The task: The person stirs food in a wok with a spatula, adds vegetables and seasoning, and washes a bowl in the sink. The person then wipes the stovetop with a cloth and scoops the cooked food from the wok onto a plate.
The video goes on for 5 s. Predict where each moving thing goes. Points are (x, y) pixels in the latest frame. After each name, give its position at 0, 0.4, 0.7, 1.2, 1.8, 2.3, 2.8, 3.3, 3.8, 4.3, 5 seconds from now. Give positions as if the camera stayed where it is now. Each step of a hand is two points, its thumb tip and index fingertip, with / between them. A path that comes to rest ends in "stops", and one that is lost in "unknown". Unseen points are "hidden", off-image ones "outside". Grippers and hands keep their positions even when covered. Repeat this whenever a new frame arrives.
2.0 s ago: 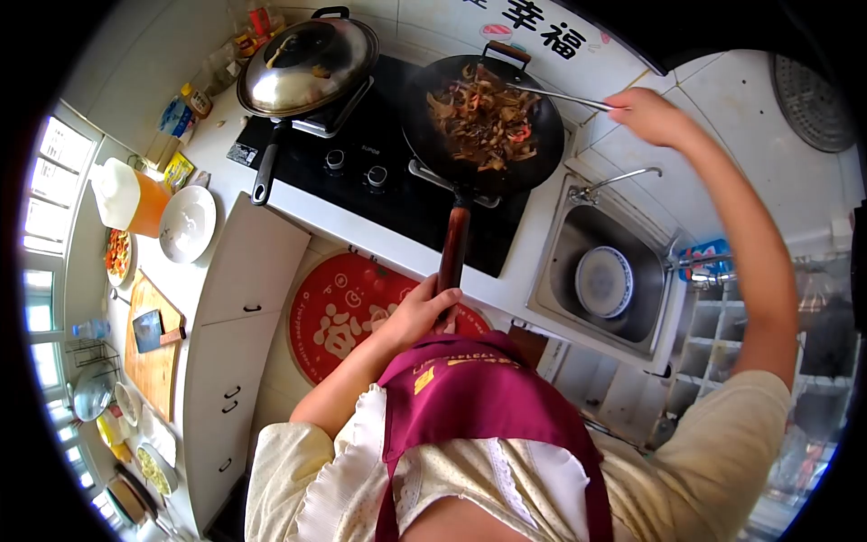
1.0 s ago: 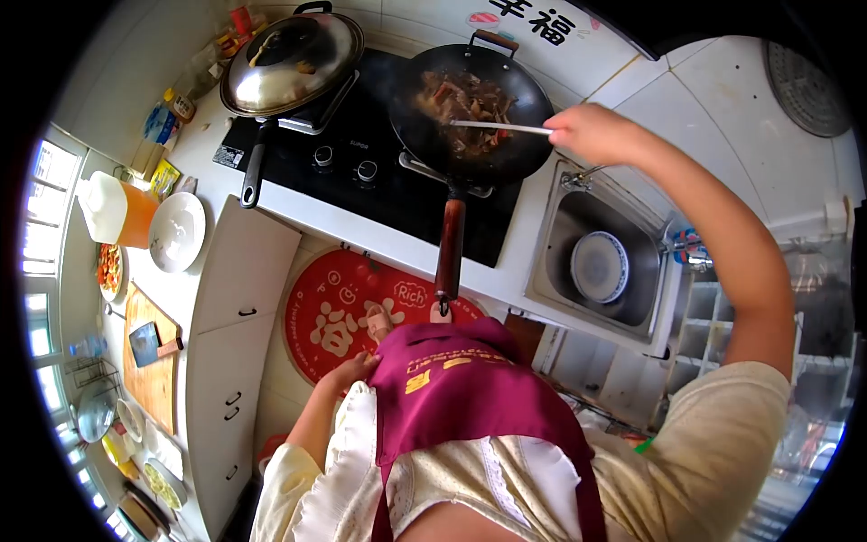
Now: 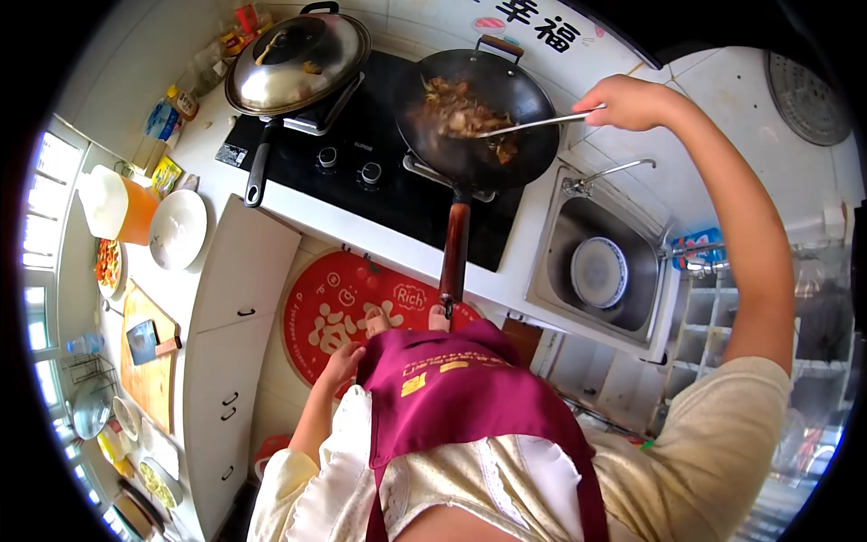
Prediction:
long metal spatula: (512, 129) (538, 137) (536, 130) (576, 154) (529, 137) (551, 158) (536, 163) (533, 170) (549, 185) stops
yellow seasoning packet: (167, 175) (167, 175) (167, 175) (167, 175) (167, 175) (167, 175) (158, 169) (157, 165) (199, 20) (457, 72) (457, 52)
left hand: (362, 348)/(360, 346) (356, 356)/(354, 354) (361, 353)/(357, 349) (375, 356)/(369, 351) (371, 364)/(368, 362) (235, 278)/(229, 269) (167, 161)/(157, 171) (168, 164)/(170, 168) (167, 39)/(164, 44) (436, 43)/(451, 38) (446, 26)/(460, 17)
right hand: (594, 122)/(584, 112) (615, 160)/(599, 145) (615, 176)/(601, 153) (656, 164)/(639, 149) (615, 188)/(604, 168) (612, 208)/(602, 184) (537, 201)/(549, 152) (473, 228)/(489, 166) (573, 290)/(608, 241) (625, 393)/(650, 368) (624, 389)/(641, 364)

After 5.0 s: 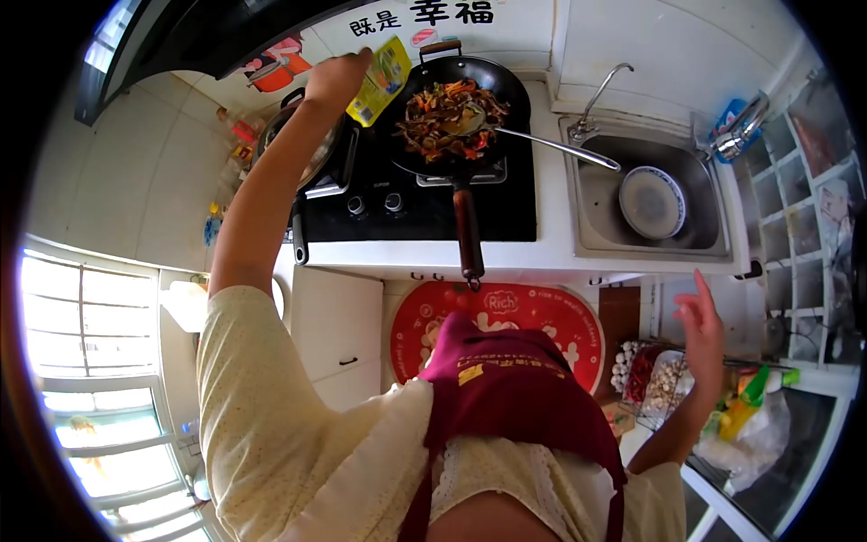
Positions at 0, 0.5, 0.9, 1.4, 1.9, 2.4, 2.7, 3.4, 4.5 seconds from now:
yellow seasoning packet: (379, 81) (397, 74) (459, 89) (481, 49) (463, 40) (484, 65) (473, 52) (250, 197) (201, 230)
left hand: (357, 69)/(363, 56) (375, 65)/(374, 60) (431, 57)/(440, 67) (462, 89)/(473, 85) (481, 248)/(489, 226) (486, 277)/(497, 255) (490, 286)/(501, 266) (263, 217)/(278, 215) (213, 229)/(207, 224)
right hand: (686, 308)/(696, 272) (641, 265)/(654, 225) (466, 121)/(488, 93) (497, 73)/(499, 81) (480, 57)/(488, 65) (498, 81)/(506, 89) (486, 68)/(493, 74) (283, 199)/(289, 202) (569, 138)/(578, 101)

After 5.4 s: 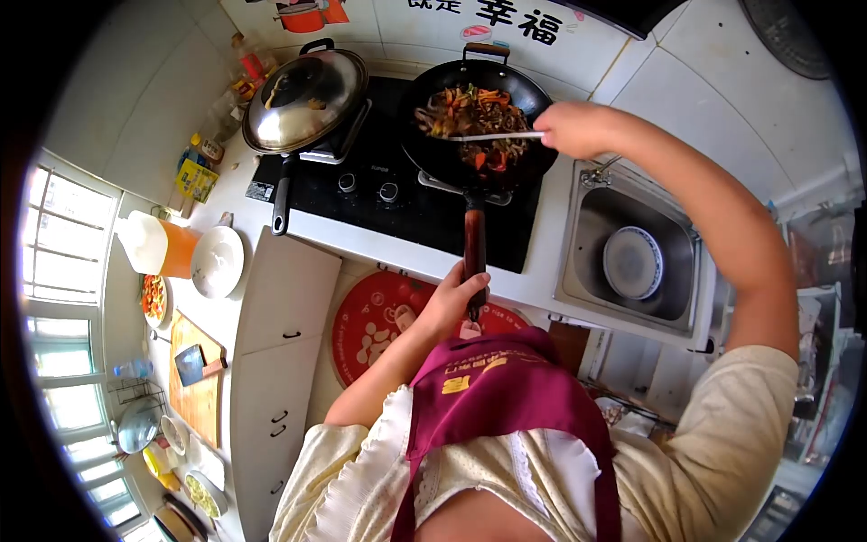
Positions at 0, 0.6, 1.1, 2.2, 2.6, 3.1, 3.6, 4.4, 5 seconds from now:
long metal spatula: (485, 137) (526, 122) (540, 110) (571, 154) (551, 130) (536, 139) (544, 137) (529, 113) (539, 107)
right hand: (552, 140)/(558, 140) (602, 120)/(596, 123) (631, 115)/(611, 106) (641, 147)/(624, 136) (635, 131)/(620, 121) (592, 172)/(581, 153) (618, 146)/(600, 133) (581, 121)/(575, 112) (612, 87)/(600, 83)

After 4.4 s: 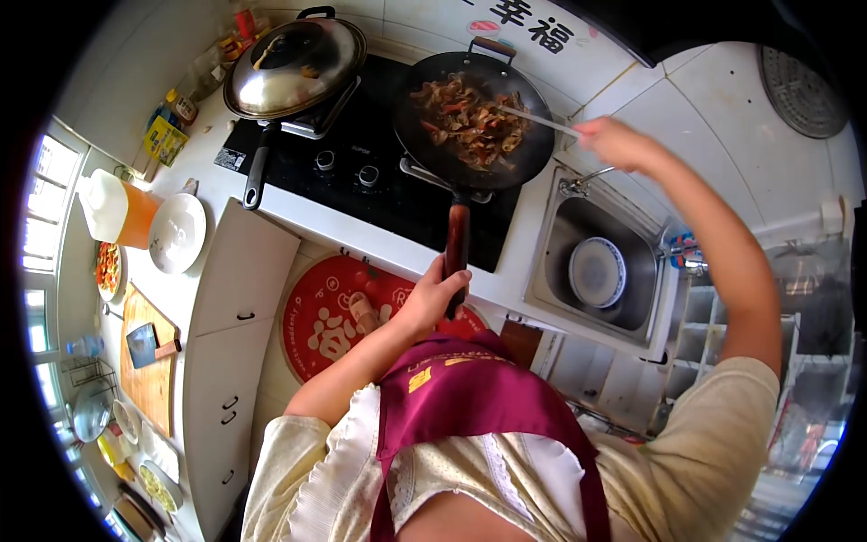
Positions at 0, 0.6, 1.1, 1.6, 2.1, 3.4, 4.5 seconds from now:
long metal spatula: (528, 117) (544, 114) (538, 114) (543, 157) (490, 136) (568, 173) (550, 160)
right hand: (585, 136)/(577, 125) (627, 111)/(612, 104) (581, 134)/(570, 139) (593, 202)/(584, 197) (557, 144)/(556, 145) (606, 174)/(593, 169) (613, 209)/(595, 198)

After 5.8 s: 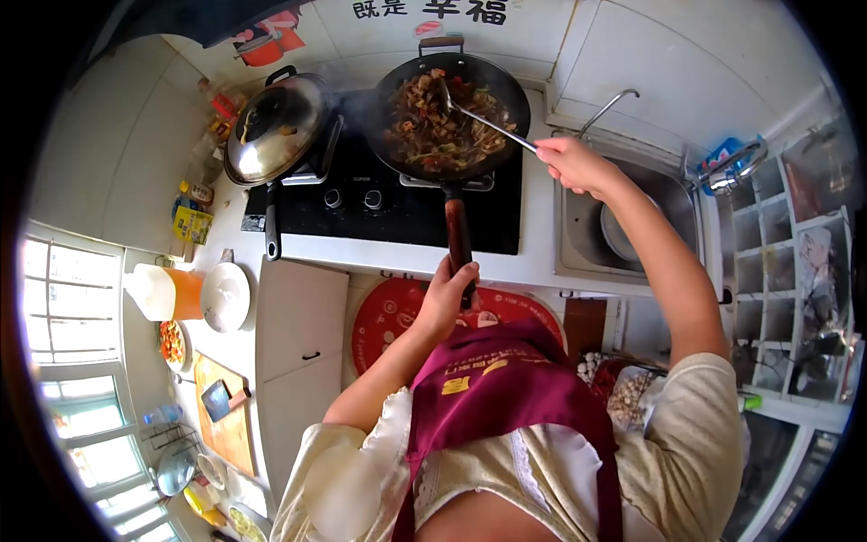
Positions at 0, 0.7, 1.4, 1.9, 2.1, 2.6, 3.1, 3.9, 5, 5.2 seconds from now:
long metal spatula: (488, 123) (522, 174) stops
blue-and-white patterned bowl: (623, 230) (623, 230) (632, 226) (663, 210) (635, 199) (621, 217) (654, 210) (685, 220) (702, 221) (699, 223)
left hand: (473, 264)/(471, 267) (537, 283)/(541, 287) (602, 237)/(597, 243) (640, 193)/(643, 183) (617, 188)/(613, 175) (600, 215)/(592, 206) (623, 234)/(619, 232) (696, 211)/(701, 206) (679, 204)/(679, 189) (680, 202)/(679, 186)
right hand: (543, 155)/(537, 155) (641, 231)/(639, 232) (661, 231)/(657, 232) (661, 190)/(659, 178) (683, 163)/(685, 157) (664, 169)/(658, 174) (683, 216)/(675, 207) (688, 221)/(688, 207) (717, 230)/(719, 218) (716, 233)/(713, 223)

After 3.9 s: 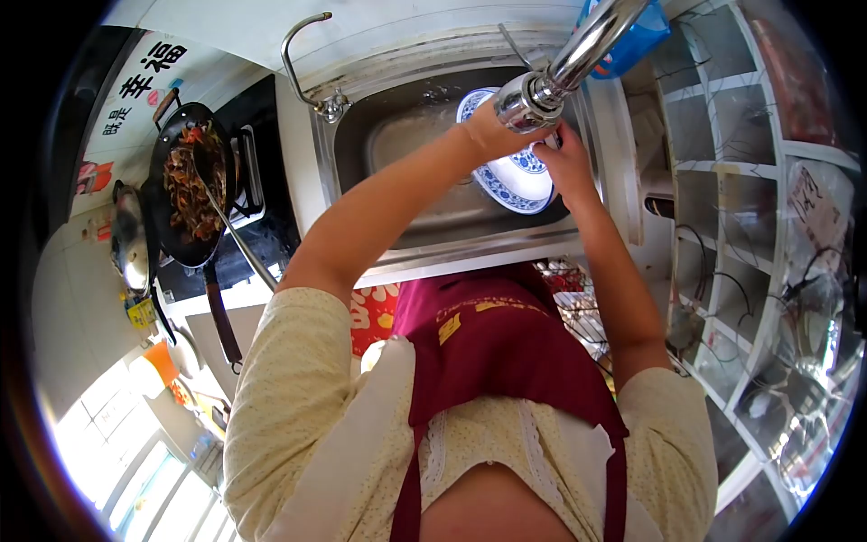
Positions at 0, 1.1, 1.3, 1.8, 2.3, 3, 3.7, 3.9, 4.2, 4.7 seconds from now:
blue-and-white patterned bowl: (512, 156) (560, 147) (553, 151) (440, 137) (418, 130) (395, 176) (318, 437) (326, 468) (342, 490) (376, 539)
left hand: (542, 128)/(553, 115) (520, 115)/(515, 91) (519, 113)/(510, 86) (397, 185)/(379, 150) (370, 179)/(356, 149) (332, 219)/(317, 190) (324, 469)/(308, 465) (348, 492)/(339, 491) (368, 504)/(366, 502) (386, 540)/(383, 538)
right hand: (533, 145)/(539, 117) (593, 157)/(606, 125) (595, 159)/(599, 132) (474, 147)/(466, 144) (461, 92)/(457, 81) (521, 41)/(489, 36) (315, 400)/(315, 383) (310, 469)/(310, 455) (302, 463)/(306, 453) (288, 479)/(290, 473)

